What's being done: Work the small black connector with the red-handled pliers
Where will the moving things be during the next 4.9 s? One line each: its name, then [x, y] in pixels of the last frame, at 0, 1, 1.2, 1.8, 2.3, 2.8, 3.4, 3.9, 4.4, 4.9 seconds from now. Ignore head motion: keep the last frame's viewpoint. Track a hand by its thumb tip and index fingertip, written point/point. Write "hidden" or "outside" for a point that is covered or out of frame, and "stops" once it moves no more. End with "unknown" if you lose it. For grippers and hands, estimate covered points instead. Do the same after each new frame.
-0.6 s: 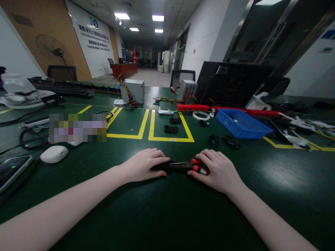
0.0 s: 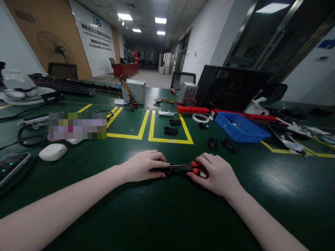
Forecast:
left hand: [163, 175]/[171, 167] [163, 175]/[171, 168] [164, 174]/[172, 167] [163, 176]/[170, 170] [163, 176]/[173, 167] [163, 177]/[174, 167] [163, 174]/[172, 166] [165, 179]/[172, 161] stops

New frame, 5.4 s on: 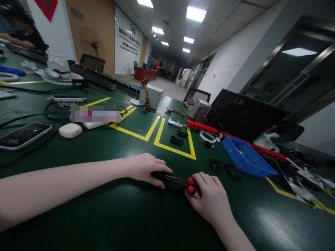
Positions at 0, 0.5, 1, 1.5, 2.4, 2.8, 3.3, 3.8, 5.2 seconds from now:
right hand: [189, 188]/[191, 181] [189, 186]/[190, 181] [194, 186]/[190, 177] [188, 183]/[193, 174] [187, 183]/[189, 180] [193, 181]/[190, 180] [193, 181]/[191, 180] [191, 180]/[190, 180] [184, 186]/[190, 183]

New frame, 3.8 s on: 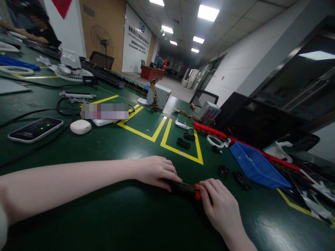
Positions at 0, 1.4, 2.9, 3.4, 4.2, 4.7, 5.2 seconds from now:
small black connector: [170, 183] [169, 182] [170, 179] [166, 178] [167, 177] [169, 179] [172, 181]
left hand: [169, 191]/[182, 184] [169, 190]/[179, 183] [172, 189]/[181, 174] [172, 194]/[169, 175] [172, 192]/[172, 174] [171, 190]/[178, 177] [171, 189]/[178, 177]
right hand: [200, 187]/[198, 187] [191, 192]/[198, 189] stops

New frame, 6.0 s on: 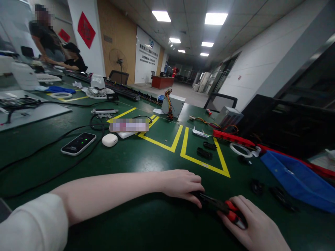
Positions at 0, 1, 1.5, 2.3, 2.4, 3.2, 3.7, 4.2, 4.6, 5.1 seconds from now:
red-handled pliers: [226, 209] [227, 208] [212, 188] [207, 189] [206, 189] [209, 193] [210, 193] [211, 193] stops
small black connector: [198, 197] [205, 200] [192, 186] [188, 185] [187, 185] [185, 188] [189, 185] [189, 185] [185, 184] [180, 179]
left hand: [202, 210]/[203, 193] [201, 205]/[216, 193] [189, 190]/[198, 177] [184, 191]/[195, 179] [184, 191]/[194, 179] [181, 189]/[193, 179] [183, 189]/[196, 177] [185, 189]/[196, 177] [185, 189]/[192, 177] [184, 187]/[187, 179]
right hand: [222, 214]/[228, 202] [222, 211]/[227, 203] [215, 193]/[212, 183] [208, 193]/[208, 184] [207, 193]/[209, 186] [205, 197]/[209, 192] unknown

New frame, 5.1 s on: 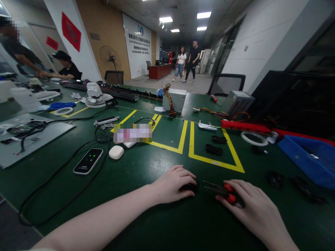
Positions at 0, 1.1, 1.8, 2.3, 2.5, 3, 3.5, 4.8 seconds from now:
red-handled pliers: [225, 192] [231, 197] [225, 201] [223, 202] [223, 202] [222, 201] [220, 200] [223, 203]
left hand: [195, 196]/[198, 186] [191, 191]/[198, 188] [194, 195]/[198, 190] [193, 194]/[196, 188] [192, 194]/[196, 186] [193, 197]/[196, 187] [193, 198]/[197, 189] [197, 201]/[201, 194]
right hand: [221, 199]/[225, 183] [236, 203]/[233, 181] [231, 208]/[229, 187] unknown

